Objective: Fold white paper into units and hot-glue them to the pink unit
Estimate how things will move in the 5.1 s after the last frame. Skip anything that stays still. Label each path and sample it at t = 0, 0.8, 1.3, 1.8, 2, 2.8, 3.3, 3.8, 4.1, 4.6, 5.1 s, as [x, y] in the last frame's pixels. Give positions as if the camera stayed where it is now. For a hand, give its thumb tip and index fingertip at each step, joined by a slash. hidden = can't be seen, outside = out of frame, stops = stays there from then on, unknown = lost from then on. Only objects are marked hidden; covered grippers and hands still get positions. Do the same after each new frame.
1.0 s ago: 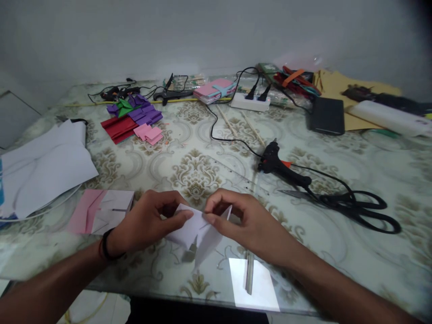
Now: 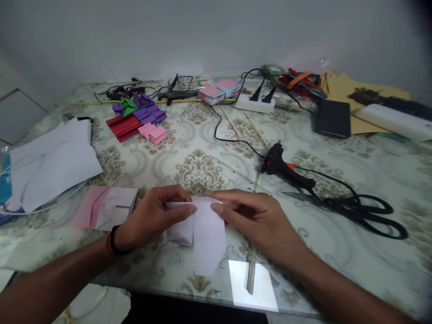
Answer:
folded white paper unit: [200, 229] [197, 227] [197, 231] [197, 235] [197, 237] [195, 232] [196, 229] [191, 211] [191, 212] [195, 215] [193, 215]
left hand: [195, 207]/[192, 210] [198, 208]/[199, 212] [199, 217]/[203, 221] [200, 223]/[204, 227] [201, 221]/[201, 231] [200, 221]/[192, 230] [200, 216]/[190, 224] [191, 194]/[187, 199] [196, 206]/[190, 207] [199, 212]/[193, 210] [199, 210]/[188, 207]
right hand: [213, 206]/[205, 202] [208, 212]/[202, 203] [205, 216]/[206, 221] [206, 221]/[208, 225] [210, 225]/[210, 228] [204, 219]/[207, 223] [201, 216]/[212, 226] [213, 227]/[199, 222] [205, 231]/[203, 231] [203, 217]/[205, 198] [203, 209]/[218, 222]

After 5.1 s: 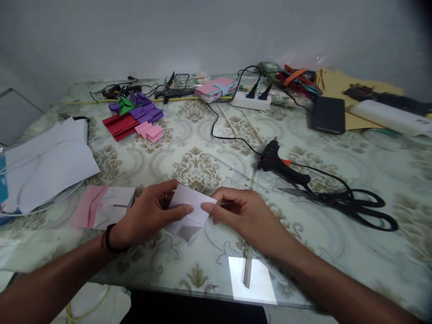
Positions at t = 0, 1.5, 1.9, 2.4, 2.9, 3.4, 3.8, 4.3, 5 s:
folded white paper unit: [190, 212] [206, 239] [202, 242] [195, 232] [202, 238] [204, 229] [194, 203] [192, 220] [196, 233]
left hand: [196, 208]/[185, 205] [201, 229]/[180, 236] [197, 225]/[194, 235] [190, 212]/[188, 225] [197, 219]/[196, 223] [188, 206]/[186, 208] [190, 196]/[176, 206] [194, 209]/[191, 213] [196, 218]/[198, 226]
right hand: [199, 206]/[215, 219] [200, 219]/[203, 222] [209, 233]/[211, 232] [210, 225]/[214, 223] [206, 226]/[208, 230] [209, 219]/[213, 224] [207, 204]/[209, 209] [200, 213]/[206, 220] [209, 223]/[210, 226]

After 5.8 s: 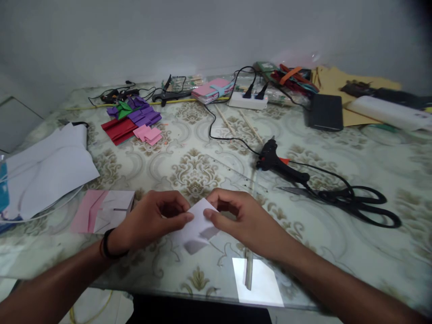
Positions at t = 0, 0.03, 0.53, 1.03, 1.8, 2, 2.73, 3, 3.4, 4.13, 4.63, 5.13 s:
folded white paper unit: [197, 227] [197, 227] [200, 233] [194, 217] [192, 215] [195, 220] [198, 221] [191, 216] [189, 201] [188, 212] [181, 213] [181, 210]
black hot glue gun: [273, 160] [273, 160] [273, 160] [273, 160] [273, 160] [273, 160] [273, 160] [273, 160] [273, 160] [273, 160] [272, 160] [290, 142]
left hand: [194, 215]/[189, 218] [196, 219]/[190, 222] [197, 223]/[190, 236] [192, 207]/[185, 214] [195, 210]/[185, 218] [196, 215]/[183, 222] [199, 215]/[192, 213] [192, 205]/[193, 191] [189, 206]/[187, 181] [185, 194]/[189, 192] [187, 200]/[184, 201] [186, 195]/[176, 201]
right hand: [203, 215]/[207, 218] [202, 215]/[205, 218] [202, 224]/[207, 225] [197, 214]/[208, 221] [199, 212]/[213, 224] [198, 212]/[213, 224] [201, 204]/[221, 218] [199, 210]/[192, 195] [203, 206]/[207, 206] [217, 211]/[201, 217] [277, 170]/[279, 161] [287, 157]/[286, 143]

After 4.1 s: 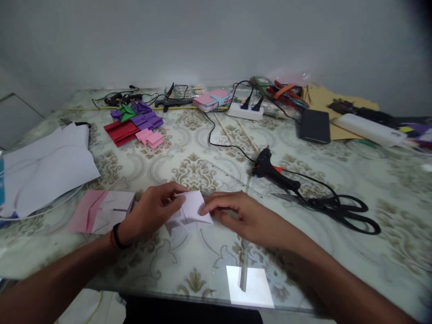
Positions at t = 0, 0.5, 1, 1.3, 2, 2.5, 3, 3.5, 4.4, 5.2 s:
folded white paper unit: [187, 214] [180, 215] [180, 212] [180, 211] [181, 217] [182, 219] [181, 220] [181, 220] [181, 217] [177, 213]
black hot glue gun: [268, 170] [266, 168] [283, 152] [300, 143] [365, 141] [250, 184] [222, 197] [222, 197] [223, 198] [228, 195]
left hand: [185, 197]/[189, 195] [186, 202]/[183, 204] [186, 198]/[175, 204] [186, 198]/[175, 205] [186, 202]/[188, 201] [189, 203]/[184, 203] [187, 203]/[183, 202] [188, 203]/[184, 203] [187, 202]/[184, 201] [184, 198]/[180, 198]
right hand: [215, 214]/[200, 219] [271, 177]/[273, 169] [280, 165]/[279, 153] [283, 156]/[278, 159] [328, 134]/[335, 138] [229, 193]/[240, 194] [209, 203]/[226, 209] [209, 204]/[227, 209] [211, 203]/[228, 209] [215, 201]/[229, 206]

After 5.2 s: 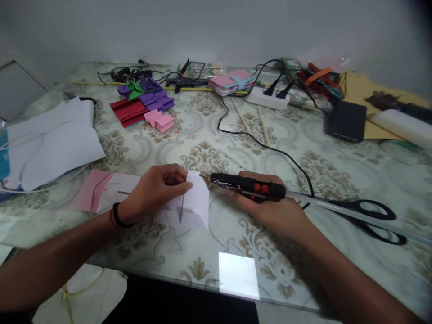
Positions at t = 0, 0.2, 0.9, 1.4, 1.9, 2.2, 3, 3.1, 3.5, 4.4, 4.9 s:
folded white paper unit: [186, 201] [185, 199] [183, 190] [187, 187] [192, 194] [192, 195] [192, 195] [192, 195] [190, 192] [188, 190] [188, 189]
black hot glue gun: [248, 187] [248, 187] [249, 187] [249, 188] [237, 193] [237, 193] [248, 188] [248, 188] [247, 189] [244, 188] [242, 189]
left hand: [194, 186]/[189, 186] [194, 184]/[188, 184] [191, 176]/[183, 175] [186, 170]/[182, 177] [190, 176]/[186, 186] [190, 177]/[185, 186] [192, 177]/[186, 187] [192, 177]/[186, 186] [189, 174]/[185, 183] stops
right hand: [227, 192]/[244, 199] [226, 191]/[242, 199] [227, 192]/[247, 200] [224, 191]/[244, 201] [219, 197]/[235, 206] [222, 196]/[238, 206] [231, 191]/[249, 200] [230, 190]/[249, 200] [231, 192]/[247, 201] [227, 191]/[246, 201] [226, 191]/[242, 200]

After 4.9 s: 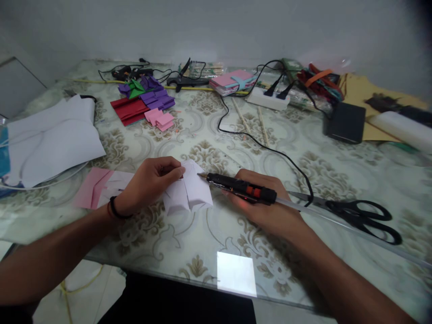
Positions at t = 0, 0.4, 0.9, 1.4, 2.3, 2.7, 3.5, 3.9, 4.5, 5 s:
folded white paper unit: [187, 187] [187, 187] [186, 185] [190, 187] [204, 215] [208, 221] [202, 211] [200, 214] [201, 217] [199, 219]
black hot glue gun: [241, 188] [242, 188] [247, 186] [240, 175] [240, 170] stops
left hand: [186, 170]/[182, 178] [187, 169]/[182, 179] [186, 167]/[181, 176] [188, 169]/[182, 178] [198, 191]/[202, 189] [199, 199]/[210, 200] [207, 206]/[204, 206] [204, 207]/[191, 215] [203, 203]/[197, 217] [203, 209]/[184, 219]
right hand: [225, 190]/[240, 199] [226, 189]/[238, 198] [229, 188]/[241, 195] [253, 182]/[246, 170] [223, 195]/[218, 181] [227, 191]/[221, 194] [210, 200]/[210, 191] [207, 201]/[209, 207] [209, 200]/[209, 205] [209, 199]/[212, 208]

